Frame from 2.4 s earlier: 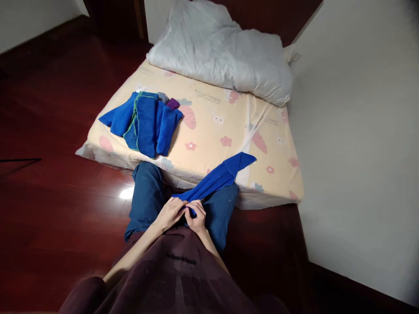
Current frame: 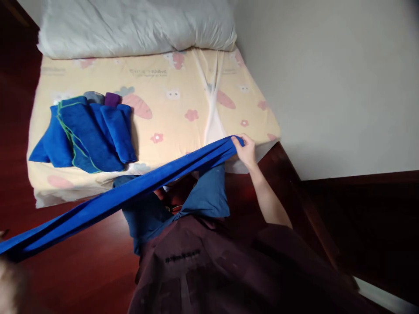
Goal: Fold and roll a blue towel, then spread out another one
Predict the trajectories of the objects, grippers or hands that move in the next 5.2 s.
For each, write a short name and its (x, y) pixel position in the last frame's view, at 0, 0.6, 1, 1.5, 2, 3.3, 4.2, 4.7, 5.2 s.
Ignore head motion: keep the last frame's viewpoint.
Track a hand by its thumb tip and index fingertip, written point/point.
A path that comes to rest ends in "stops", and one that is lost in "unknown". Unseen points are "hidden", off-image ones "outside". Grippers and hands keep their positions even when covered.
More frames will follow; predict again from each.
long blue towel: (131, 192) (158, 182) (199, 130) (199, 145) (197, 122) (198, 132) (194, 133) stops
right hand: (233, 137)/(233, 139) (263, 144)/(265, 144) (294, 114)/(294, 110) (300, 125)/(300, 121) (285, 85)/(282, 84) (248, 141)/(244, 138) (228, 110)/(232, 108) (232, 109)/(234, 106) (245, 130)/(247, 127)

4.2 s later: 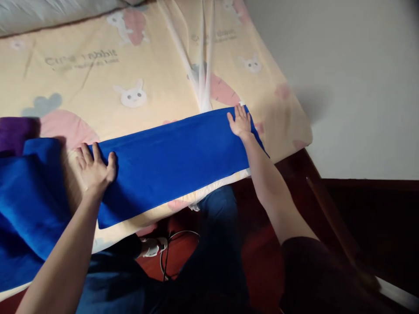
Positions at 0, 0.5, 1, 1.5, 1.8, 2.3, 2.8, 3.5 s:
left hand: (113, 153)/(93, 143) (112, 153)/(93, 142) (131, 216)/(119, 197) (147, 285)/(154, 274) (100, 312)/(104, 290) outside/(87, 305) (111, 312)/(89, 300) (137, 265)/(140, 253)
right hand: (228, 112)/(234, 105) (235, 111)/(237, 103) (259, 146)/(261, 138) (229, 266)/(227, 256) (243, 264)/(239, 243) (200, 215)/(199, 195) (195, 209)/(193, 189) (196, 195)/(195, 185)

